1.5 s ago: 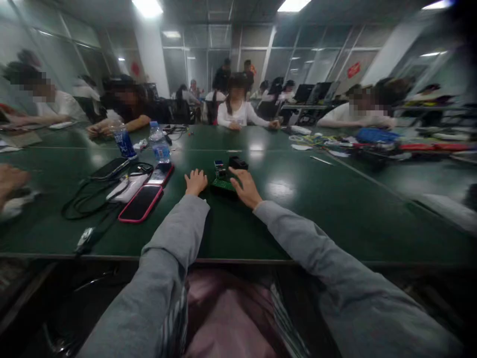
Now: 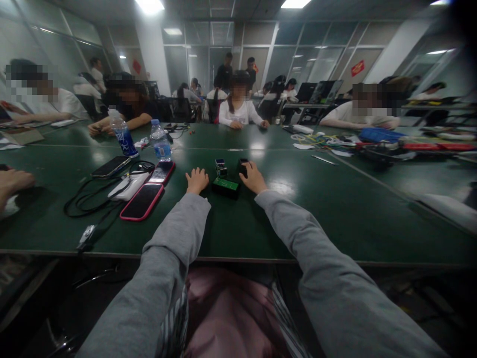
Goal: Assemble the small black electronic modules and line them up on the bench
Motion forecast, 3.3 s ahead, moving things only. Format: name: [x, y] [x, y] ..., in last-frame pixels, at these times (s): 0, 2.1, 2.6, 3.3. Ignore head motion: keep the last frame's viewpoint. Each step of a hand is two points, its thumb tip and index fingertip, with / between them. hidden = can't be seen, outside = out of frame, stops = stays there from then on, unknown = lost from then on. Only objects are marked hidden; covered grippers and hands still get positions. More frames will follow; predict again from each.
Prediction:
black plastic housing: [243, 167] [419, 211] stops
circuit board module with small screen: [221, 167] [221, 167] [220, 166] [236, 170]

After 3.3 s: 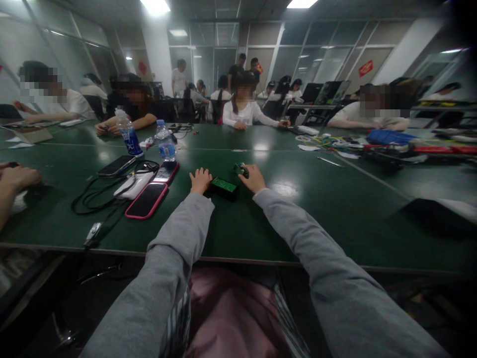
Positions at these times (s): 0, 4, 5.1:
black plastic housing: [435, 217] [348, 188] [238, 175]
circuit board module with small screen: [241, 170] [352, 181] [240, 169]
black plastic housing: [224, 189] [224, 189] [233, 186]
left hand: [210, 174]/[208, 171] [210, 175]/[209, 171] [236, 198]/[231, 185]
right hand: [240, 174]/[242, 166] [353, 175]/[364, 185] [240, 179]/[244, 166]

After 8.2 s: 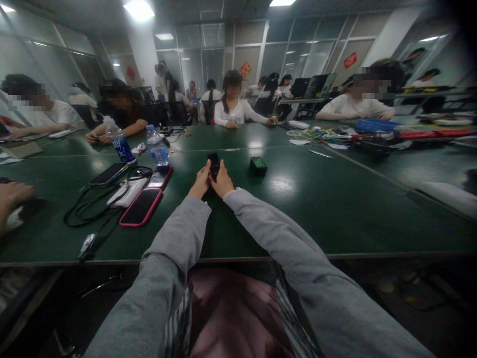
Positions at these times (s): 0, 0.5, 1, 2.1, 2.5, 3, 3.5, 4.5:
black plastic housing: [258, 168] [258, 168] [258, 168] [258, 168] [258, 168] [258, 168] [255, 165] [220, 164]
black plastic housing: [214, 165] [213, 156] [230, 159] [234, 167] stops
left hand: [209, 160]/[212, 163] [208, 162]/[211, 165] [206, 163]/[208, 164] [208, 162]/[209, 163] [197, 167]/[196, 162] [198, 169]/[200, 164] [197, 170]/[200, 165] [216, 158]/[215, 161]
right hand: [211, 177]/[222, 159] [216, 163]/[222, 145] [231, 165]/[234, 154] [211, 173]/[214, 157] [214, 171]/[219, 158] [217, 163]/[227, 151] [252, 171]/[254, 163] [226, 164]/[222, 164]

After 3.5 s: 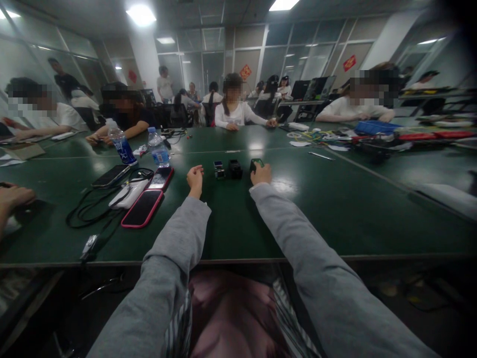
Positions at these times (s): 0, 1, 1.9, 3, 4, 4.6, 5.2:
black plastic housing: [256, 167] [221, 166] [218, 162] [277, 160] [274, 167] stops
circuit board module with small screen: [258, 162] hidden hidden [203, 168] [203, 166] [231, 144] [255, 166]
left hand: [199, 171]/[202, 167] [217, 160]/[216, 162] [218, 155]/[220, 158] [195, 159]/[208, 162] [197, 160]/[211, 162] [192, 158]/[207, 156] [191, 162]/[201, 159]
right hand: [253, 173]/[255, 165] [227, 165]/[223, 166] [213, 173]/[224, 155] [272, 168]/[282, 158] [198, 172]/[206, 150] [227, 154]/[232, 135] [255, 171]/[259, 161]

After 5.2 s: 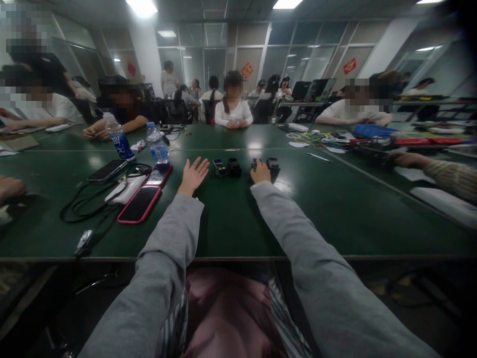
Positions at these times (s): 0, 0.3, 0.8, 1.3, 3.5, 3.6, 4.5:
left hand: [190, 159]/[201, 156] [190, 159]/[201, 156] [192, 160]/[201, 157] [203, 173]/[204, 167] [201, 174]/[199, 171] stops
right hand: [253, 169]/[258, 160] [248, 169]/[253, 159] [246, 166]/[252, 158] [267, 165]/[278, 158] unknown

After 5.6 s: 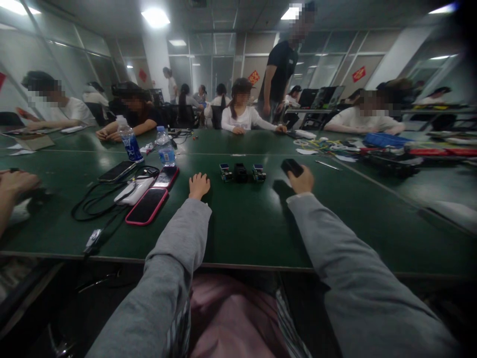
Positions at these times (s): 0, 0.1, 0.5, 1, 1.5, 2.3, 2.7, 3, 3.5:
black plastic housing: [292, 168] [314, 169] [346, 183] [418, 214] stops
right hand: [291, 173]/[299, 167] [312, 175]/[323, 168] unknown

